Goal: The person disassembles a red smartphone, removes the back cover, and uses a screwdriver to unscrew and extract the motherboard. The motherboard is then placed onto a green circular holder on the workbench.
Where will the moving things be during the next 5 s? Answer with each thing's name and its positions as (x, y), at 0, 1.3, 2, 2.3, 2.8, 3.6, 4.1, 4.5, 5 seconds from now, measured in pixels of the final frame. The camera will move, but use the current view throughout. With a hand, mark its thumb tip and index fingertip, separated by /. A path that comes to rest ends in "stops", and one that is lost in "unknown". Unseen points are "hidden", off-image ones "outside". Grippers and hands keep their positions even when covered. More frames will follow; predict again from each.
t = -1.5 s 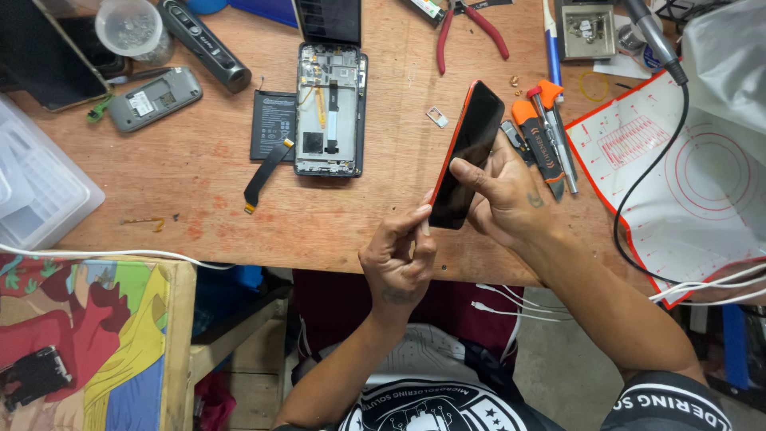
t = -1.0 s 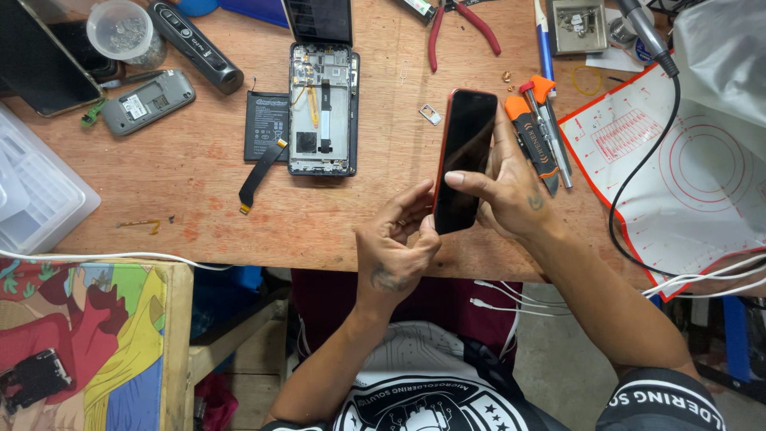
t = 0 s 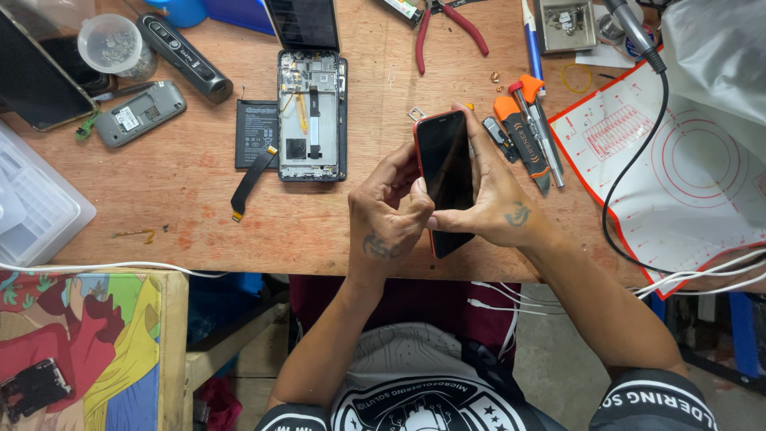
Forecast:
smartphone body: (446, 182) (455, 164) (453, 164) (446, 169) (434, 187) (456, 172) (473, 163) (464, 158) (455, 158)
red phone back cover: (420, 176) (441, 164) (436, 165) (434, 164) (418, 192) (447, 173) (452, 165) (439, 161) (417, 164)
left hand: (422, 183)/(419, 136) (442, 241)/(442, 185) (434, 232)/(434, 187) (436, 214)/(433, 175) (393, 138)/(417, 160) (451, 193)/(415, 157) (491, 233)/(440, 179) (481, 226)/(428, 171) (434, 222)/(431, 172)
right hand: (420, 223)/(451, 95) (433, 182)/(459, 82) (430, 181)/(456, 85) (432, 188)/(448, 93) (431, 223)/(432, 121) (460, 191)/(441, 107) (472, 152)/(429, 111) (478, 147)/(432, 126) (494, 134)/(434, 132)

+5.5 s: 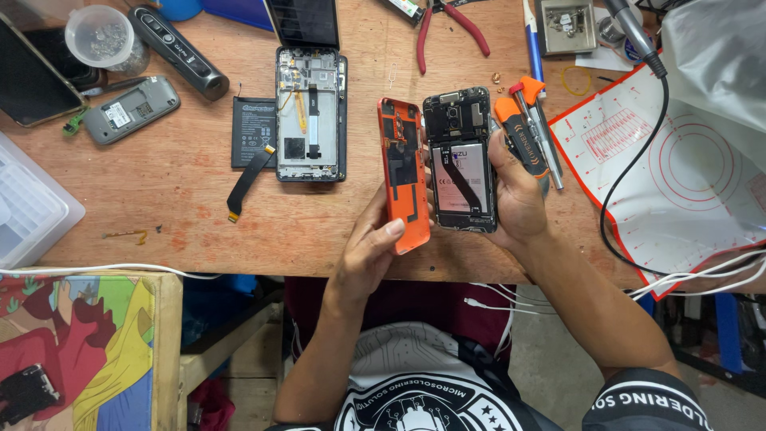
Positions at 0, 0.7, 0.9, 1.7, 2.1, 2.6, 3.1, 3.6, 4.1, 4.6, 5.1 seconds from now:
smartphone body: (461, 159) (463, 159) (463, 159) (453, 179) (446, 184) (445, 188) (438, 192) (441, 192) (470, 180) (452, 216) (493, 205)
red phone back cover: (403, 175) (392, 175) (393, 175) (378, 213) (367, 200) (370, 193) (370, 193) (370, 193) (370, 193) (379, 194) (387, 144)
left hand: (396, 228)/(412, 175) (382, 212)/(405, 196) (384, 214)/(406, 197) (350, 233)/(345, 198) (360, 238)/(337, 202) (381, 241)/(362, 204) (424, 226)/(435, 213) (413, 226)/(433, 208) (376, 215)/(367, 182) (403, 235)/(380, 189) (412, 188)/(385, 135)
right hand: (500, 133)/(448, 130) (505, 128)/(442, 125) (505, 127)/(440, 125) (477, 144)/(453, 123) (458, 163)/(465, 99) (454, 167)/(461, 109) (458, 191)/(457, 115) (462, 163)/(459, 120) (489, 155)/(491, 109) (458, 190)/(445, 148) (503, 179)/(493, 137)

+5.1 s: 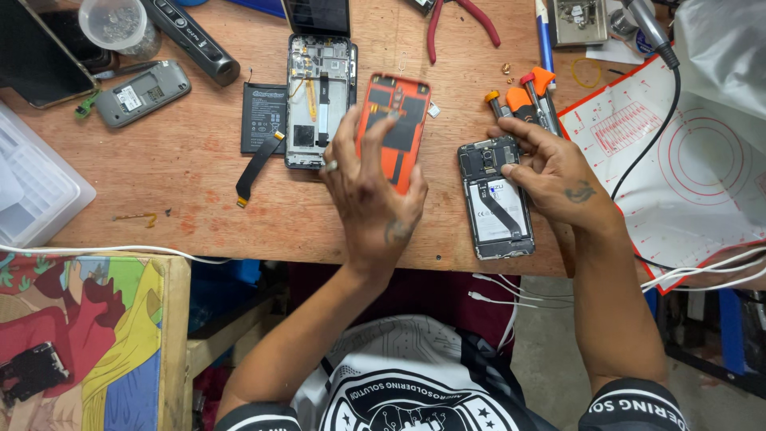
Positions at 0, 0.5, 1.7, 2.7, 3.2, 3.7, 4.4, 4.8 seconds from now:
smartphone body: (496, 198) (495, 196) (422, 204) (403, 218) (405, 219) (411, 219) stops
red phone back cover: (390, 132) (431, 114) (417, 84) (408, 88) (433, 41) (455, 37) (423, 99) (418, 102)
left hand: (414, 177)/(388, 124) (418, 146)/(425, 85) (397, 185)/(388, 145) (392, 249)/(349, 169) (395, 253)/(355, 182) (396, 250)/(360, 181) stops
right hand: (505, 171)/(496, 129) (505, 171)/(497, 129) (482, 145)/(484, 130) (441, 136)/(446, 64) (464, 101)/(483, 26) (483, 94)/(509, 22) (454, 146)/(462, 72) (471, 140)/(483, 68)

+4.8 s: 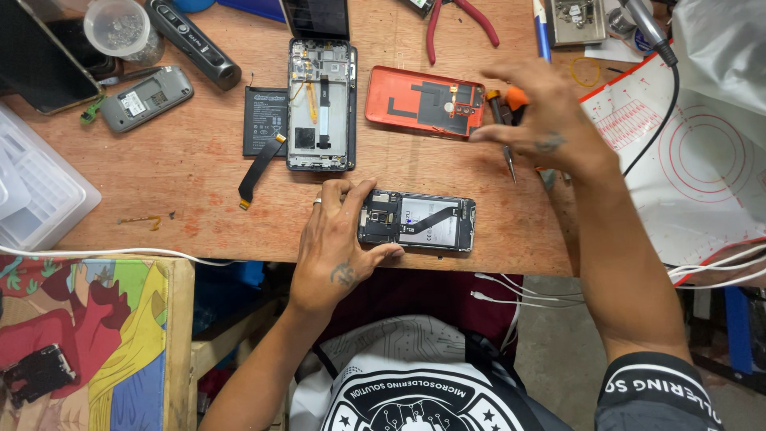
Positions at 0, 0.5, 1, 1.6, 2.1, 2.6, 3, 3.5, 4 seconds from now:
smartphone body: (416, 221) (417, 210) (412, 202) stops
yellow-capped screwdriver: (502, 132) (495, 124) (534, 119) (478, 147) (477, 148) (471, 156) (476, 151) (477, 150) (469, 158)
left hand: (401, 256)/(369, 180) (406, 246)/(377, 174) (400, 237)/(376, 182) (394, 224)/(370, 182) (408, 239)/(379, 184) stops
right hand: (474, 142)/(486, 70) (499, 140)/(511, 115) (521, 140)/(531, 123) (463, 168)/(483, 107) (461, 166)/(482, 110) (453, 172)/(471, 130) (458, 166)/(478, 119) (463, 165)/(485, 116) (454, 174)/(473, 132)

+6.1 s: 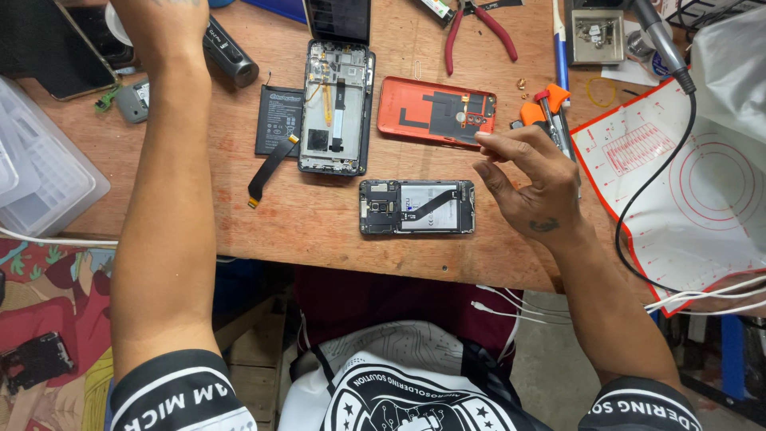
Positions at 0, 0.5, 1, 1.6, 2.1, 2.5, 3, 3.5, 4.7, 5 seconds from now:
red-capped screwdriver: (553, 127) (553, 127) (538, 114) (562, 99) (490, 156) (487, 158) (488, 158) (487, 161) (482, 167) (483, 167)
right hand: (475, 161)/(481, 133) (574, 103)/(579, 89) (539, 124)/(547, 114) (555, 100)/(570, 99) (474, 166)/(505, 115) (471, 169)/(497, 127) (471, 170)/(496, 127) (470, 171)/(494, 133) (481, 170)/(491, 137) (479, 174)/(486, 140)

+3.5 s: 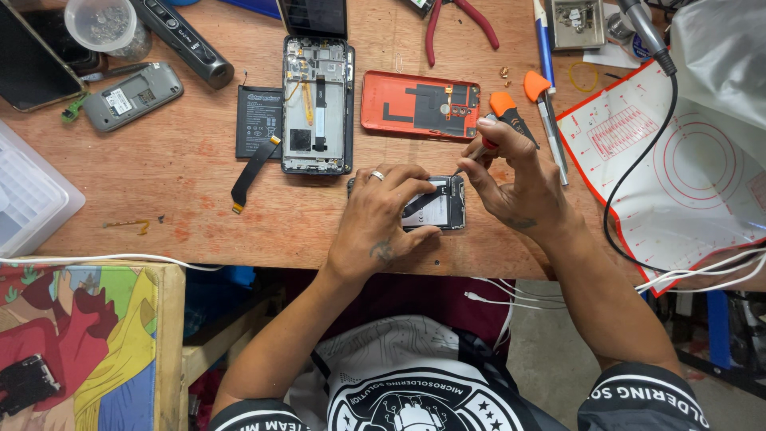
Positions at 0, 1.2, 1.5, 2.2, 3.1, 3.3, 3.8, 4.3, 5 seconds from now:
red-capped screwdriver: (476, 153) (472, 160) (473, 160) (480, 151) (481, 157) (483, 148) (499, 140) (486, 155) (493, 171)
left hand: (438, 236)/(431, 191) (437, 234)/(431, 191) (439, 235)/(431, 190) (439, 232)/(435, 177) (442, 182)/(443, 166) (445, 182)/(445, 165) (438, 153)/(434, 152) (408, 105)/(408, 96) (453, 241)/(448, 173)
right hand: (460, 164)/(483, 124) (470, 162)/(480, 128) (469, 167)/(475, 132) (483, 158)/(488, 122) (465, 168)/(479, 131) (481, 157)/(497, 114) (493, 148)/(518, 108) (479, 159)/(491, 121) (460, 170)/(499, 152)

